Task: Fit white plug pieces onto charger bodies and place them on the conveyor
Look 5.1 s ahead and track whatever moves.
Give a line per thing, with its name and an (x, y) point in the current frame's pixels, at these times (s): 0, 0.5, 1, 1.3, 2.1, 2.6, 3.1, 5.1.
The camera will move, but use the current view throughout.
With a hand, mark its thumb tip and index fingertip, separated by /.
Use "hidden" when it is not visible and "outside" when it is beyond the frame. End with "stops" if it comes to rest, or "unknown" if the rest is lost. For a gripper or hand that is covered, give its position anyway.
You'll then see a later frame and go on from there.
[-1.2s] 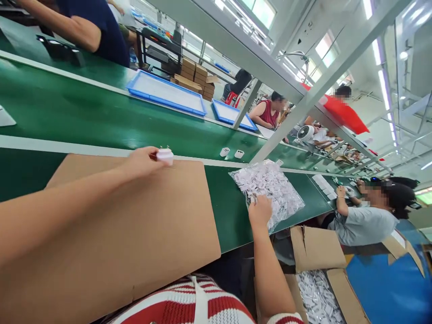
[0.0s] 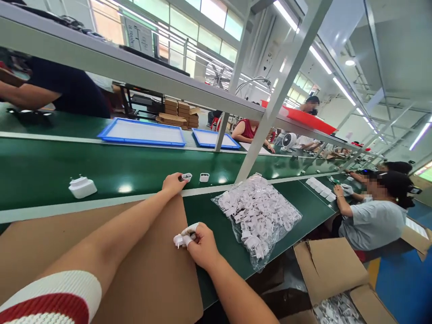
white charger body: (186, 177) (136, 246) (114, 266) (117, 266) (111, 192) (76, 191) stops
white charger body: (205, 177) (205, 177) (205, 177) (205, 177) (205, 177) (205, 177) hidden (114, 207)
white two-pin plug piece: (179, 240) (174, 235) (127, 257) (126, 259) (114, 185) (67, 184) stops
white two-pin plug piece: hidden hidden hidden hidden hidden hidden (179, 264) (117, 200)
left hand: (190, 181)/(186, 178) (158, 244)/(158, 236) (156, 258)/(154, 256) (156, 258)/(153, 258) (126, 191)/(121, 190) (135, 186)/(132, 165) (138, 213)/(148, 205) (127, 204)/(119, 201)
right hand: (184, 239)/(180, 237) (178, 233)/(180, 229) (160, 248)/(147, 242) (164, 248)/(146, 253) (243, 224)/(240, 218) (240, 226)/(238, 227) (190, 261)/(198, 249) (227, 223)/(225, 219)

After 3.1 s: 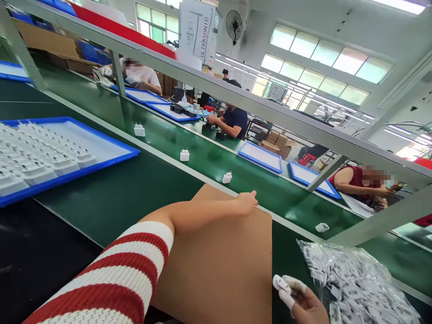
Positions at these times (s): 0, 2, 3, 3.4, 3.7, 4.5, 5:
white charger body: hidden (242, 200) (223, 177) stops
white charger body: (322, 228) (322, 228) (300, 210) (291, 231) (262, 241) (243, 232) (235, 231)
white two-pin plug piece: (280, 283) (246, 197) (231, 180) (224, 173) stops
white two-pin plug piece: hidden hidden (295, 279) (288, 270) (277, 257) (255, 242) (243, 238)
left hand: (249, 212)/(254, 210) (246, 202)/(241, 197) (287, 209)/(280, 204) (272, 228)/(269, 222) (253, 248)/(251, 242) (247, 246)/(246, 244) (246, 246)/(244, 245)
right hand: (280, 288)/(285, 283) (317, 284)/(314, 276) (306, 299)/(297, 282) (295, 276)/(292, 267) (282, 264)/(279, 255) (256, 240)/(256, 238) (248, 235)/(245, 236)

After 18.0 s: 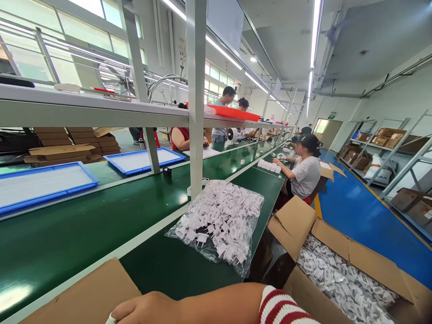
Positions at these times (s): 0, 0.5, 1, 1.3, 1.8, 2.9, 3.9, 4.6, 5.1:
white charger body: (189, 191) (189, 191) (189, 191) (189, 191) (189, 191) (110, 234) outside outside outside

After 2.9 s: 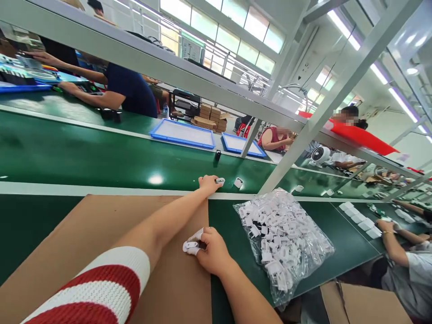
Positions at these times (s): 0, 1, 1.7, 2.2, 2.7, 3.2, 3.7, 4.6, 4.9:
white charger body: (219, 182) (192, 236) (189, 237) (186, 236) (183, 227) (153, 175) (68, 182) stops
white charger body: (238, 183) (238, 183) (238, 183) (238, 183) (238, 183) (238, 183) (181, 176) (197, 235) (192, 238)
white two-pin plug piece: (191, 246) (166, 237) (186, 242) (171, 240) (171, 227) (152, 170) (65, 176) stops
white two-pin plug piece: hidden hidden hidden hidden hidden hidden (252, 239) (188, 233) (174, 239)
left hand: (224, 184)/(219, 179) (193, 240)/(191, 237) (195, 244)/(194, 238) (194, 242)/(191, 239) (190, 228)/(188, 223) (169, 169)/(153, 165) (184, 182)/(181, 174) (180, 248)/(184, 235) (179, 245)/(177, 245)
right hand: (188, 248)/(187, 245) (198, 234)/(190, 229) (201, 240)/(198, 240) (205, 237)/(198, 237) (236, 231)/(235, 222) (260, 235)/(255, 229) (249, 241)/(250, 232) (186, 232)/(191, 226) (178, 236)/(177, 233)

